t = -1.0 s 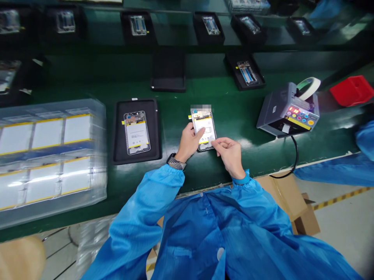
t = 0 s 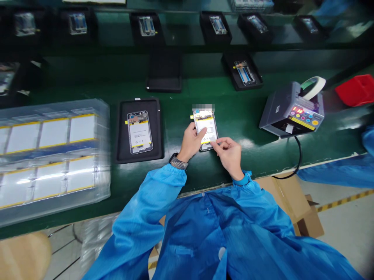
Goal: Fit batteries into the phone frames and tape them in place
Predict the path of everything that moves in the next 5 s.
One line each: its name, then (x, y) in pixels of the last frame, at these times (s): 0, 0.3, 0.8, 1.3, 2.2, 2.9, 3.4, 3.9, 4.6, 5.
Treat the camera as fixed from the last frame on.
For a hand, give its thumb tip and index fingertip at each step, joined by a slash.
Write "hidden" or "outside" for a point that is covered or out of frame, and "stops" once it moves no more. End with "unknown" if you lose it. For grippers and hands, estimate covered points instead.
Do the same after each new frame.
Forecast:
phone frame with white battery: (206, 129) (208, 130) (200, 125) (203, 115) (157, 49) (132, 63) stops
phone frame with blue strips: (245, 73) (245, 73) (245, 73) (245, 73) (233, 72) hidden hidden (213, 97) (208, 120) (208, 120)
white battery with yellow edges: hidden hidden hidden hidden hidden hidden outside (95, 161) (200, 124) (202, 125)
left hand: (210, 127)/(204, 125) (211, 129)/(206, 126) (203, 123)/(198, 121) (201, 115)/(194, 112) (149, 70)/(142, 70) (18, 159)/(7, 162) outside unknown
right hand: (211, 141)/(216, 144) (208, 141)/(216, 137) (202, 139)/(209, 133) (198, 125)/(205, 126) (226, 85)/(238, 78) unknown

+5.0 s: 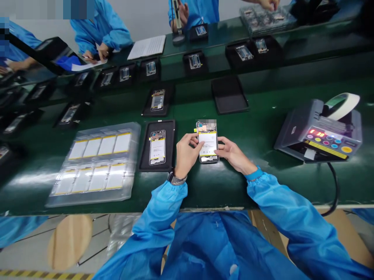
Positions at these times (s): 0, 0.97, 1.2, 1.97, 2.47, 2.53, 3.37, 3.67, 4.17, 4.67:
phone frame with blue strips: (207, 142) (214, 147) (217, 150) (214, 152) (214, 152) (214, 152) (214, 152) (213, 153) stops
white battery with yellow edges: (207, 144) (215, 151) (217, 154) (215, 156) stops
left hand: (203, 142)/(200, 137) (216, 148)/(208, 148) (219, 147)/(214, 147) (217, 145)/(215, 147) (217, 145)/(216, 146) (218, 145)/(216, 146) (218, 146)/(216, 148) (216, 147)/(214, 150) (217, 144)/(216, 146) (215, 142)/(216, 146)
right hand: (213, 152)/(213, 141) (217, 142)/(220, 140) (218, 142)/(220, 140) (216, 144)/(218, 143) (215, 146)/(220, 145) (215, 146)/(220, 145) (217, 146)/(221, 146) (216, 148)/(220, 147) (217, 147)/(219, 146) (217, 148)/(217, 144)

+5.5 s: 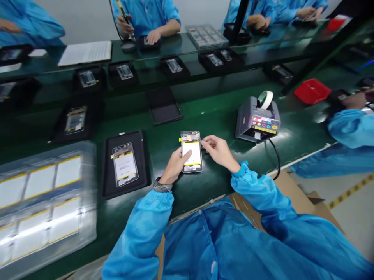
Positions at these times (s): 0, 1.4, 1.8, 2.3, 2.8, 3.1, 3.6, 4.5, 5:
phone frame with blue strips: (192, 152) (188, 152) (188, 150) (188, 150) (188, 150) (189, 150) (181, 148) (163, 108) (136, 106)
white battery with yellow edges: (192, 153) (188, 152) (189, 151) (189, 151) (189, 152) (189, 152) (181, 149) (164, 110) (137, 108)
small piece of tape: (257, 135) (257, 139) (197, 159) (196, 160) (194, 160) (195, 161) hidden hidden hidden
left hand: (194, 151)/(193, 147) (193, 153)/(191, 146) (195, 153)/(192, 144) (194, 151)/(192, 144) (194, 152)/(192, 145) (195, 154)/(193, 144) (186, 150)/(185, 142) (163, 113)/(158, 113) (134, 111)/(129, 114)
right hand: (202, 142)/(205, 144) (257, 139)/(258, 141) (196, 159)/(202, 161) (195, 159)/(201, 161) (194, 160)/(201, 161) (194, 162)/(202, 152) (184, 160)/(190, 152) (191, 136)/(190, 140) (189, 141)/(189, 145)

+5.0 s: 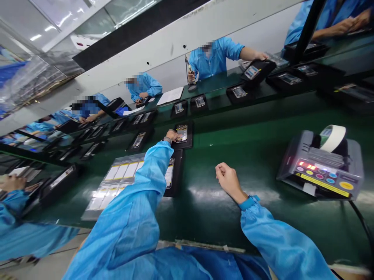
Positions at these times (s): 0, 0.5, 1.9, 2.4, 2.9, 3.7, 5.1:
phone frame with blue strips: (182, 133) (157, 138) stops
white battery with yellow edges: (182, 135) (157, 139) stops
open phone frame: hidden hidden hidden (332, 98) (332, 98) (332, 98) (314, 100)
white battery with yellow edges: hidden hidden hidden hidden (140, 156) (198, 166) hidden
right hand: (216, 168)/(216, 172) (216, 170)/(217, 173) (214, 175)/(215, 177) (214, 175)/(213, 177) (216, 174)/(213, 175) (246, 112)/(251, 110) (302, 98)/(334, 98)

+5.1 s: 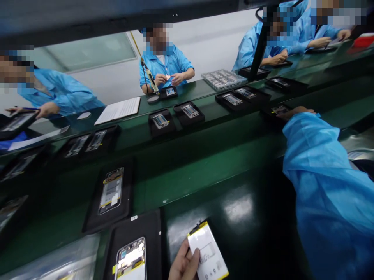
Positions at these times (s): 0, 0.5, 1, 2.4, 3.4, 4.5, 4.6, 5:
open phone frame: (280, 111) (257, 123) (217, 142) (210, 241) (217, 260) (219, 263) (219, 264) (223, 266)
white battery with yellow edges: hidden (208, 250) (188, 245) (215, 259) outside outside outside outside

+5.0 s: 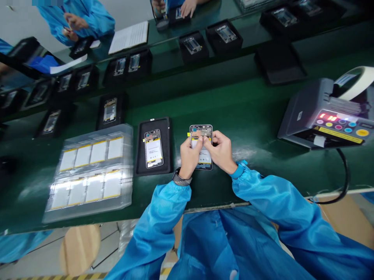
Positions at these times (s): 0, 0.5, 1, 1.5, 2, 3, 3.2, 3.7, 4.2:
white battery with yellow edges: (202, 151) (201, 150) (201, 149) (199, 150) (204, 143) stops
small piece of tape: (319, 141) (319, 141) (319, 141) (319, 141) (319, 141) (318, 142) (320, 143) (242, 153) (211, 150)
right hand: (203, 138)/(208, 143) (202, 137)/(205, 140) (203, 135)/(202, 138) (201, 137)/(201, 138) (265, 137)/(265, 141) (318, 139)/(320, 147) (320, 142)/(324, 151) (244, 153)/(247, 155) (210, 152)/(214, 154)

